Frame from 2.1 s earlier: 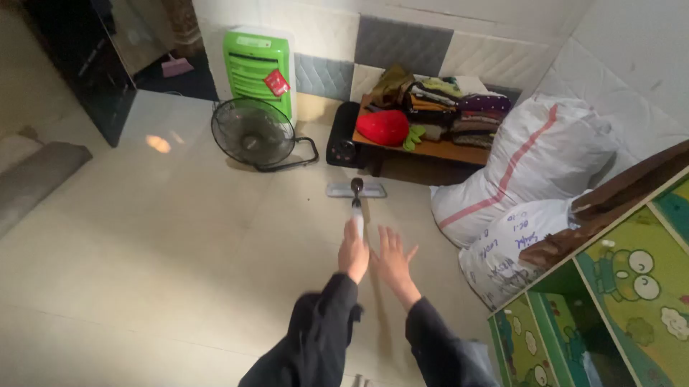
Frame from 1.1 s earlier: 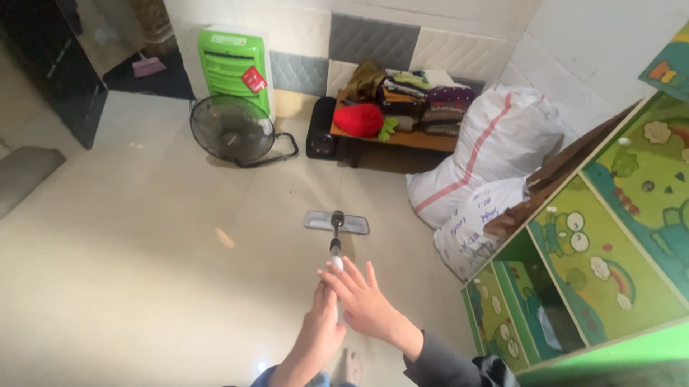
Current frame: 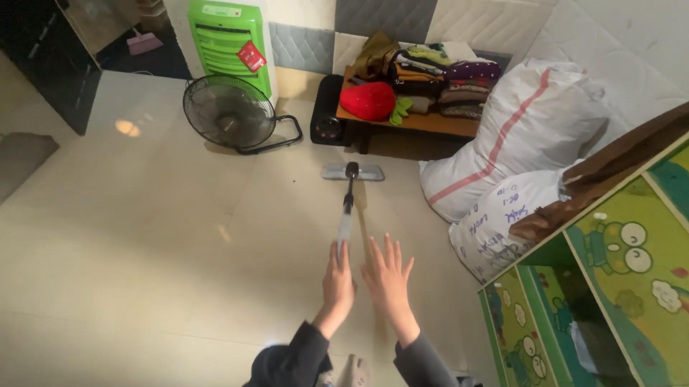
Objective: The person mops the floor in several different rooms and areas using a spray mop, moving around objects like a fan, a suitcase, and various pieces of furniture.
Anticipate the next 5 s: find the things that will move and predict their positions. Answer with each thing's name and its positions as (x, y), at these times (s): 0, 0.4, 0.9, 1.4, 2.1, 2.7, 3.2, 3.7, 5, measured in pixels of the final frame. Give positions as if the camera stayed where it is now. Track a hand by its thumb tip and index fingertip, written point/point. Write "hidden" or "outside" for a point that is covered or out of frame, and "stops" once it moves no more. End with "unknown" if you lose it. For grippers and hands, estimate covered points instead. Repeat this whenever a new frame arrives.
white spray mop with flat gray head: (349, 201) (354, 184) (339, 260) (314, 276) (360, 192) (355, 225) (353, 255) (351, 253) (354, 267)
left hand: (345, 278)/(341, 241) (354, 248)/(347, 212) (318, 373)/(314, 313) outside/(235, 348) (337, 275)/(337, 234) (332, 330)/(333, 284) (340, 368)/(341, 317) (333, 355)/(330, 299) outside/(335, 335)
right hand: (362, 270)/(373, 239) (369, 256)/(376, 228) (337, 302)/(339, 264) (315, 332)/(316, 303) (375, 308)/(385, 284) (377, 318)/(381, 288) (357, 349)/(367, 311) (365, 354)/(372, 320) (343, 355)/(354, 311)

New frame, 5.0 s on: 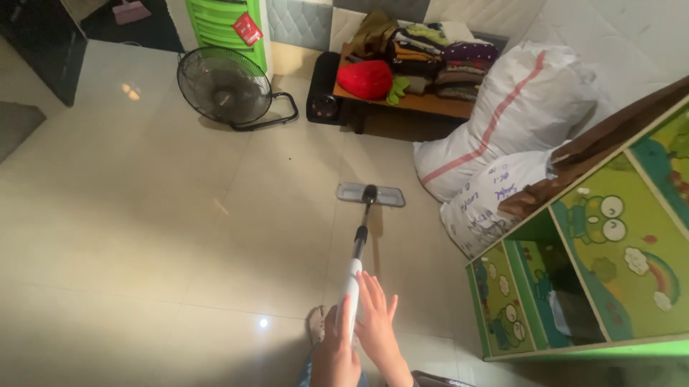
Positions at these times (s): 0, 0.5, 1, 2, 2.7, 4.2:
white spray mop with flat gray head: (362, 233) (365, 192) (362, 179) (381, 211) (380, 151) (397, 174)
left hand: (344, 343)/(345, 294) (352, 275)/(348, 239) (344, 258)/(342, 219) (372, 326)/(374, 298) (346, 309)/(349, 293) (409, 257)/(406, 265)
right hand: (351, 313)/(360, 274) (356, 277)/(371, 246) (361, 292)/(371, 260) (388, 323)/(420, 291) (388, 206)/(387, 171) (403, 268)/(440, 238)

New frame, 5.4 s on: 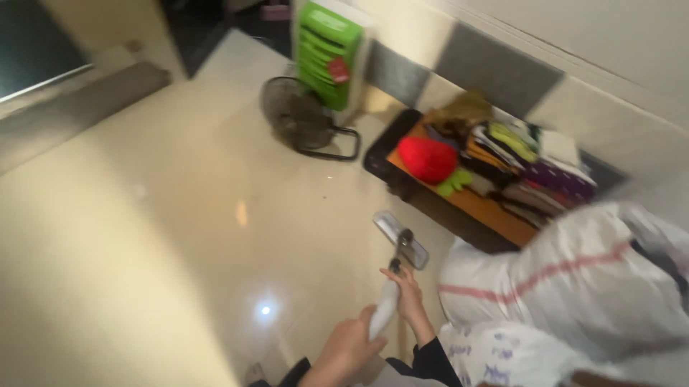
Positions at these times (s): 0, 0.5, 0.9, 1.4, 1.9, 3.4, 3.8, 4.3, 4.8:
white spray mop with flat gray head: (395, 264) (346, 299) outside (293, 382) (296, 347) (298, 344) (233, 270) (237, 343) outside
left hand: (384, 341)/(371, 306) outside/(310, 383) outside outside outside outside/(342, 385) (289, 323)/(255, 303) outside outside
right hand: (398, 287)/(380, 267) (327, 319)/(306, 315) outside outside (345, 355)/(324, 340) (367, 337)/(352, 327) (368, 340)/(353, 329) (368, 341)/(351, 328) (360, 348)/(345, 334)

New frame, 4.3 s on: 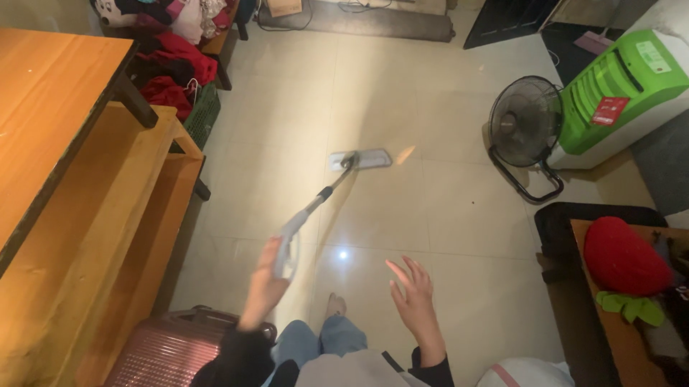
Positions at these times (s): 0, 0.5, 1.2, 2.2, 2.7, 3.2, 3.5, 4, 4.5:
white spray mop with flat gray head: (325, 193) (334, 221) (344, 175) (353, 225) (333, 178) (327, 189) (345, 225) (362, 247) (333, 215)
left hand: (284, 274)/(280, 238) (313, 335)/(335, 287) (343, 253)/(346, 219) (373, 316)/(380, 278) (326, 317)/(336, 293) (312, 323)/(322, 305) (327, 328)/(338, 309) (364, 340)/(375, 326) (376, 320)/(378, 315)
right hand: (392, 284)/(390, 263) (383, 271)/(383, 250) (390, 290)/(390, 265) (409, 321)/(422, 290) (365, 246)/(378, 213) (353, 268)/(368, 234) (416, 328)/(425, 284) (485, 368)/(484, 315) (382, 313)/(397, 275)

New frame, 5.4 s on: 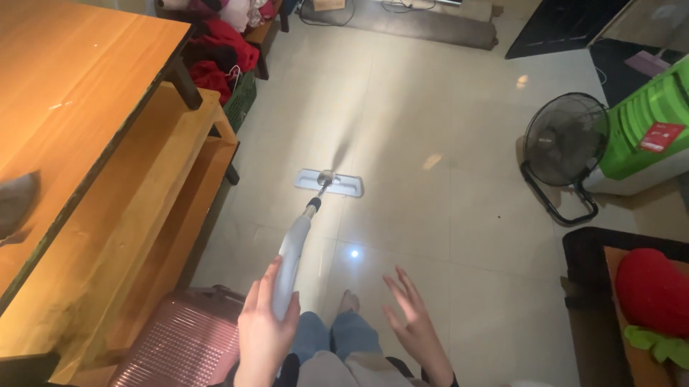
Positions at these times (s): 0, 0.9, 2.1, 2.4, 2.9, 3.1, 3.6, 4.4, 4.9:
white spray mop with flat gray head: (314, 204) (331, 174) (327, 192) (333, 158) (325, 191) (303, 212) (317, 205) (334, 169) (314, 229)
left hand: (294, 295)/(274, 257) (324, 261)/(316, 229) (318, 292)/(326, 259) (332, 239)/(339, 207) (293, 294)/(306, 253) (246, 310)/(243, 262) (284, 291)/(290, 266) (330, 259)/(340, 220) (275, 336)/(293, 311)
right hand: (385, 307)/(385, 278) (406, 305)/(402, 282) (393, 308)/(390, 286) (411, 311)/(406, 287) (446, 303)/(443, 276) (451, 303)/(450, 276) (428, 302)/(423, 276) (407, 301)/(403, 277) (301, 248)/(304, 227)

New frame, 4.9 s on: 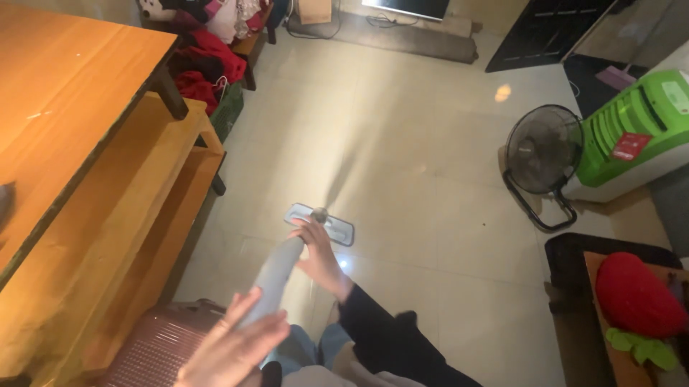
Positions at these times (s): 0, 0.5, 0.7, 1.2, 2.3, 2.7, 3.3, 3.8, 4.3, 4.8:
white spray mop with flat gray head: (301, 235) (321, 283) (374, 278) (455, 277) (428, 294) (455, 308) (529, 279) (472, 276) (421, 279) (477, 238)
left hand: (261, 349)/(281, 322) (156, 349)/(170, 313) (239, 300)/(257, 276) (359, 328)/(386, 305) (321, 333)/(330, 314) (356, 377)/(368, 365) (455, 315)/(484, 311) (366, 323)/(400, 304) (316, 339)/(329, 324) (410, 303)/(431, 276)
right hand: (288, 255)/(291, 233) (310, 287)/(309, 276) (361, 281)/(357, 267) (433, 304)/(449, 277) (435, 334)/(451, 312) (452, 346)/(462, 327) (496, 376)/(505, 355) (445, 347)/(462, 322) (390, 283)/(389, 266) (444, 329)/(471, 312)

